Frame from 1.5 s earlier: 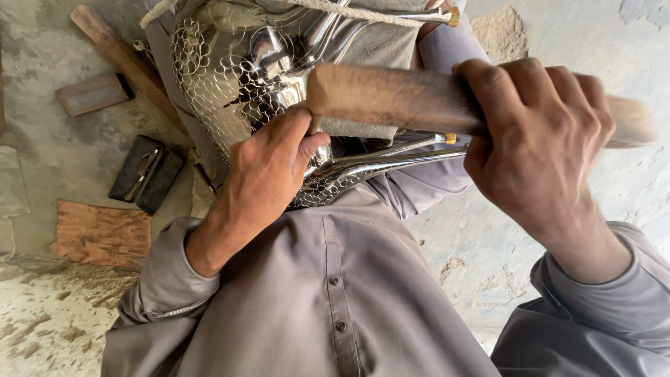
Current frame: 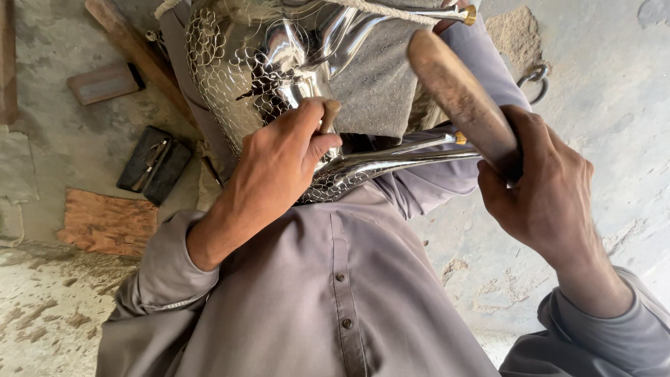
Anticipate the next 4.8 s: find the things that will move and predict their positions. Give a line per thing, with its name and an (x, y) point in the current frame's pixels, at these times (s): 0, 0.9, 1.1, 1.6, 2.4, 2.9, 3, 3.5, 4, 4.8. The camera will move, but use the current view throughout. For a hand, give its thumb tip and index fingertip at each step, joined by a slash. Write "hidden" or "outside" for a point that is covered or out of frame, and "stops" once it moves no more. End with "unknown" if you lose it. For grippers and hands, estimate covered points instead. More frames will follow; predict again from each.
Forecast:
flat wooden mallet stick: (476, 113) (447, 122) (458, 118) (475, 131) (454, 110) (480, 118) (480, 117) (467, 116) (472, 144) (442, 158)
small wooden-handled chisel: (328, 117) (337, 124) (339, 125) (341, 120) (262, 126) (275, 99) (278, 93) (300, 47) (364, 67) (377, 76)
left hand: (339, 140)/(327, 111) (322, 152)/(304, 129) (343, 145)/(332, 121) (345, 142)/(336, 115) (280, 129)/(262, 124) outside/(244, 376) outside/(236, 375) (324, 87)/(325, 68) (347, 86)/(351, 64) (343, 78)/(351, 65)
right hand: (489, 165)/(508, 111) (486, 115)/(471, 74) (501, 136)/(498, 87) (502, 166)/(508, 117) (480, 143)/(489, 93) (449, 145)/(451, 122) (449, 145)/(450, 123) (438, 144)/(441, 122) (430, 179)/(447, 158) (422, 190)/(440, 151)

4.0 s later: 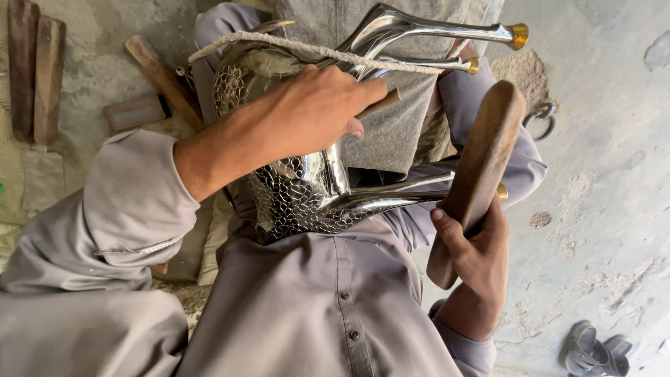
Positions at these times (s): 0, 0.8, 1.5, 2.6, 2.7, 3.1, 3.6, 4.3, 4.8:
flat wooden mallet stick: (478, 180) (449, 192) (463, 50) (494, 137) (497, 155) (467, 183) (453, 97) (425, 36) (367, 27)
small wooden-handled chisel: (375, 105) (387, 112) (348, 70) (380, 100) (383, 105) (392, 115) (361, 80) (261, 105) (271, 113)
left hand: (358, 121)/(362, 102) (354, 113)/(363, 102) (346, 99)/(334, 65) (364, 125)/(366, 96) (366, 120)/(371, 93) (369, 120)/(380, 104) (344, 97)/(343, 73) (292, 104)/(271, 106) (302, 111)/(278, 121)
right hand: (436, 212)/(454, 192) (428, 223)/(446, 184) (491, 86)/(498, 27) (470, 171)/(498, 151) (473, 193)/(494, 171) (441, 218)/(455, 189) (466, 139)/(474, 97) (462, 70)/(461, 3) (461, 49)/outside

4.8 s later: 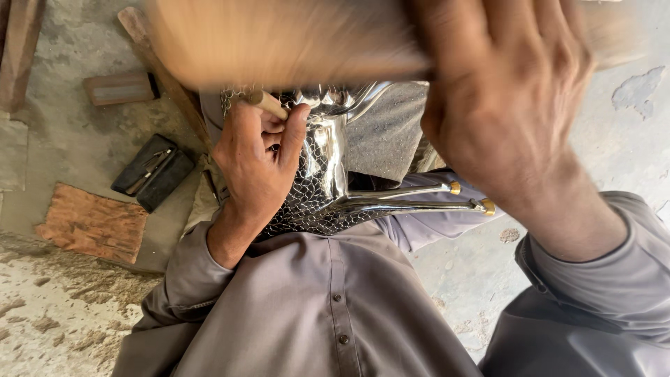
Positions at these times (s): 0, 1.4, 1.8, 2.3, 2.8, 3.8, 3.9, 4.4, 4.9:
flat wooden mallet stick: (387, 37) (466, 69) (498, 70) (454, 22) (437, 35) (464, 57) (459, 69) (441, 4) (420, 31)
small wooden-handled chisel: (274, 108) (303, 87) (319, 74) (295, 85) (293, 104) (373, 79) (372, 79) (309, 84) (303, 95)
left hand: (306, 109)/(280, 117) (325, 93)/(306, 88) (338, 100)/(321, 57) (320, 97)/(293, 87) (314, 106)/(293, 101) (360, 91)/(355, 65) (357, 91)/(353, 61) (330, 97)/(308, 73) (328, 105)/(303, 99)
right hand: (472, 71)/(439, 3) (515, 89)/(506, 41) (529, 105)/(529, 46) (497, 46)/(470, 9) (497, 49)/outside (485, 113)/(481, 77) (488, 105)/(479, 70) (493, 27)/outside (504, 79)/(487, 7)

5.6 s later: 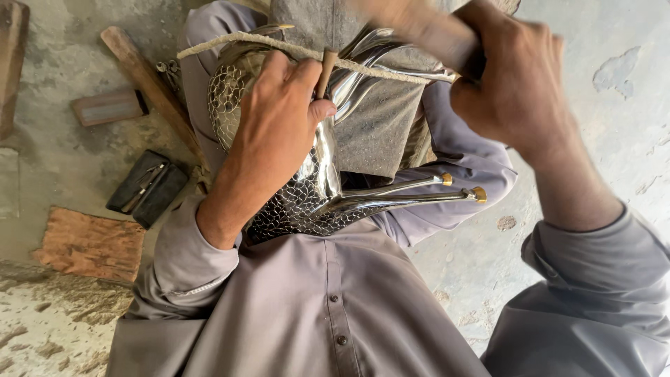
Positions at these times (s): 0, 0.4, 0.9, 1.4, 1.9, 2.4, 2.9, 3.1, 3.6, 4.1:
flat wooden mallet stick: (445, 37) (481, 124) (444, 107) (452, 54) (424, 89) (441, 167) (454, 160) (479, 126) (407, 66) (434, 42)
small wooden-handled chisel: (323, 80) (348, 86) (356, 83) (310, 69) (332, 72) (360, 98) (352, 79) (267, 87) (268, 121) (299, 90)
left hand: (335, 108)/(317, 82) (344, 107)/(340, 73) (343, 94)/(345, 68) (326, 92)/(307, 63) (329, 95)/(319, 62) (346, 106)/(351, 83) (339, 95)/(340, 72) (298, 96)/(276, 92) (298, 117)/(275, 119) (321, 102)/(298, 88)
right hand: (475, 70)/(461, 35) (454, 167)/(484, 138) (447, 151)/(461, 122) (437, 89)/(462, 31) (442, 116)/(450, 96) (425, 195)/(437, 179) (439, 188)/(452, 165) (454, 169)/(481, 141) (453, 97)/(450, 37) (459, 46)/(448, 25)

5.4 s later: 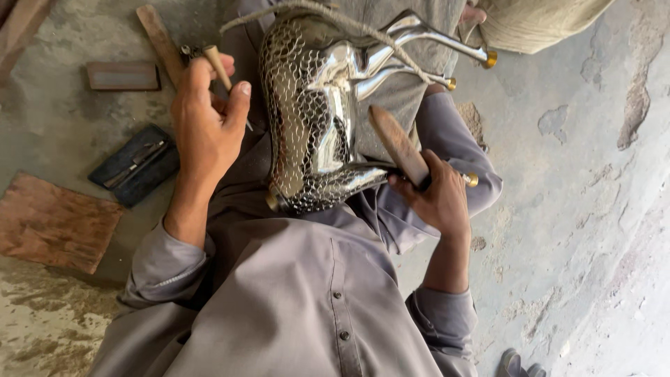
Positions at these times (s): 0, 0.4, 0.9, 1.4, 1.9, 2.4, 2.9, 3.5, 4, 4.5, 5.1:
flat wooden mallet stick: (403, 152) (371, 192) (440, 171) (441, 131) (427, 139) (370, 142) (460, 166) (462, 134) (440, 127) (396, 176) (396, 170)
small wooden-handled chisel: (227, 84) (243, 136) (261, 140) (315, 141) (301, 134) (285, 127) (267, 119) (301, 102) (312, 125) (362, 135) (363, 134)
shiny metal deer figurine: (316, 115) (308, 138) (313, 139) (326, 143) stops
left hand: (246, 83)/(227, 70) (259, 138)/(248, 116) (279, 149)/(264, 130) (329, 158)/(316, 144) (306, 168)/(296, 161) (302, 184)/(298, 172) (286, 134)/(270, 125) (324, 116)/(307, 94) (329, 139)/(314, 125) (345, 130)/(366, 119) (344, 135)/(361, 123)
right hand: (391, 180)/(416, 169) (359, 213)/(380, 197) (403, 189)/(424, 180) (435, 157)/(459, 125) (389, 122)/(400, 109) (387, 127)/(389, 98) (473, 180)/(491, 155) (461, 164)/(493, 146) (432, 154)/(466, 129) (395, 202)/(418, 198) (383, 196)/(404, 195)

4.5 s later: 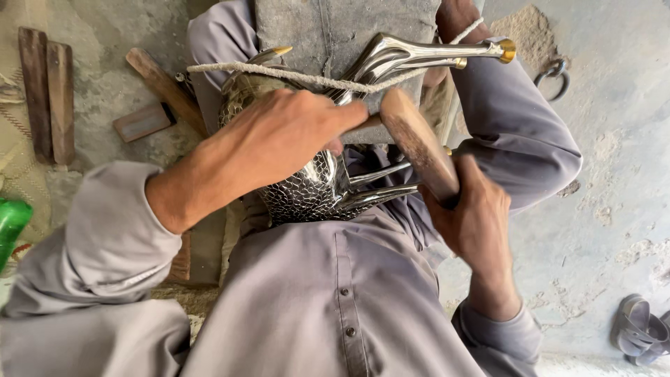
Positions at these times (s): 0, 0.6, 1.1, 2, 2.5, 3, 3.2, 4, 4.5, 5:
flat wooden mallet stick: (422, 150) (421, 144) (469, 52) (414, 26) (469, 85) (488, 114) (495, 125) (466, 75) (426, 33) (421, 57)
small wooden-handled chisel: (361, 124) (360, 125) (280, 117) (301, 104) (326, 102) (330, 89) (359, 95) (344, 86) (298, 102) (273, 136)
left hand: (339, 125)/(361, 104) (338, 132)/(355, 112) (302, 123)/(274, 94) (320, 117)/(295, 95) (335, 130)/(325, 76) (341, 115)/(328, 82) (348, 120)/(355, 84) (329, 100)/(332, 73) (318, 118)/(297, 102) (302, 127)/(273, 119)
right hand: (425, 181)/(454, 170) (409, 178)/(435, 170) (461, 108)/(503, 37) (497, 63)/outside (500, 97)/(495, 35) (486, 155)/(509, 111) (472, 179)/(504, 134) (500, 94)/(499, 45) (499, 46)/outside (533, 19)/outside

